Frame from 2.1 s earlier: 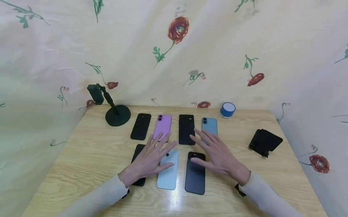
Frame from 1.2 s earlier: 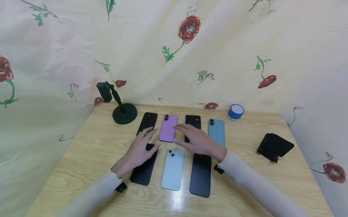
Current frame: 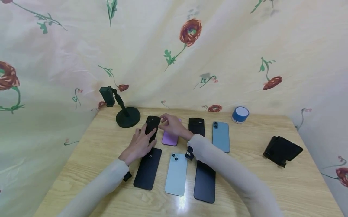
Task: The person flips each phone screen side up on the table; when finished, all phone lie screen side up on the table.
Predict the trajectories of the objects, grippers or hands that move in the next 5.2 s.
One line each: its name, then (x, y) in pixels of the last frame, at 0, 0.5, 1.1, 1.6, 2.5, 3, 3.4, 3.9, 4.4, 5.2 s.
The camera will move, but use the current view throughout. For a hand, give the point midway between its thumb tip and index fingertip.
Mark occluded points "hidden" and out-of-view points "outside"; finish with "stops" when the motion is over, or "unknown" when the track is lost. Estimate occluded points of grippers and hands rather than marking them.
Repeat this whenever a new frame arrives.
left hand: (162, 134) (162, 133) (162, 133) (161, 133) (159, 129) (158, 128) (156, 127) (152, 127) (149, 129) (148, 132)
right hand: (165, 122) (164, 120) (162, 120) (162, 120) (163, 116) (163, 118) (160, 123) (159, 126) (161, 128) (162, 129)

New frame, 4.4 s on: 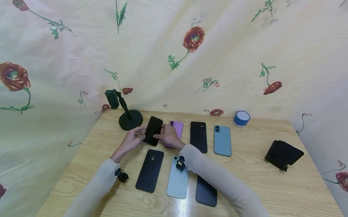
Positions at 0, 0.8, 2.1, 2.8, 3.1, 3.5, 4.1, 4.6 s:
left hand: (151, 131) (150, 134) (154, 135) (157, 133) (162, 133) (170, 134) (179, 136) (183, 139)
right hand: (163, 131) (164, 131) (165, 132) (171, 131) (175, 130) (181, 127) (186, 123) (186, 123)

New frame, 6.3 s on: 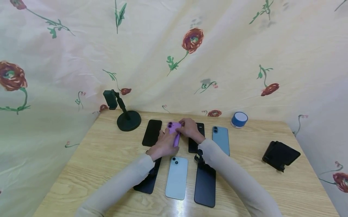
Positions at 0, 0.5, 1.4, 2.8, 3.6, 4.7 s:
left hand: (184, 140) (183, 140) (184, 139) (182, 132) (175, 132) (171, 135)

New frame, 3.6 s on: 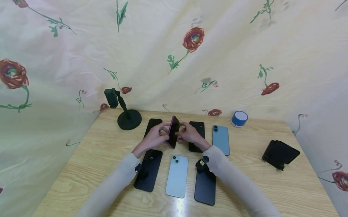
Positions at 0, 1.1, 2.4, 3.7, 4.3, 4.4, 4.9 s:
left hand: (176, 131) (171, 134) (173, 139) (188, 134) (197, 135) (199, 136) (205, 141)
right hand: (183, 129) (184, 129) (184, 129) (194, 130) (202, 130) (203, 130) (208, 126)

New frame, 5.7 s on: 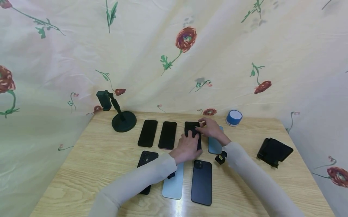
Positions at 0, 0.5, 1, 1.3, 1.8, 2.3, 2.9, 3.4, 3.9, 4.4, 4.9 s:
left hand: (206, 142) (206, 143) (205, 144) (204, 144) (205, 145) (205, 144) (206, 142) (205, 138) (203, 136) (202, 134) (197, 133)

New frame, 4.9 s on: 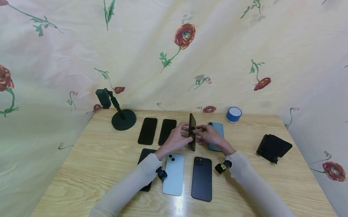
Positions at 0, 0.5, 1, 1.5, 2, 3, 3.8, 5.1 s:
left hand: (197, 131) (192, 132) (190, 134) (190, 134) (190, 135) (196, 133) (215, 139) (231, 142)
right hand: (201, 129) (200, 132) (202, 133) (203, 133) (203, 132) (209, 129) (222, 132) (228, 126)

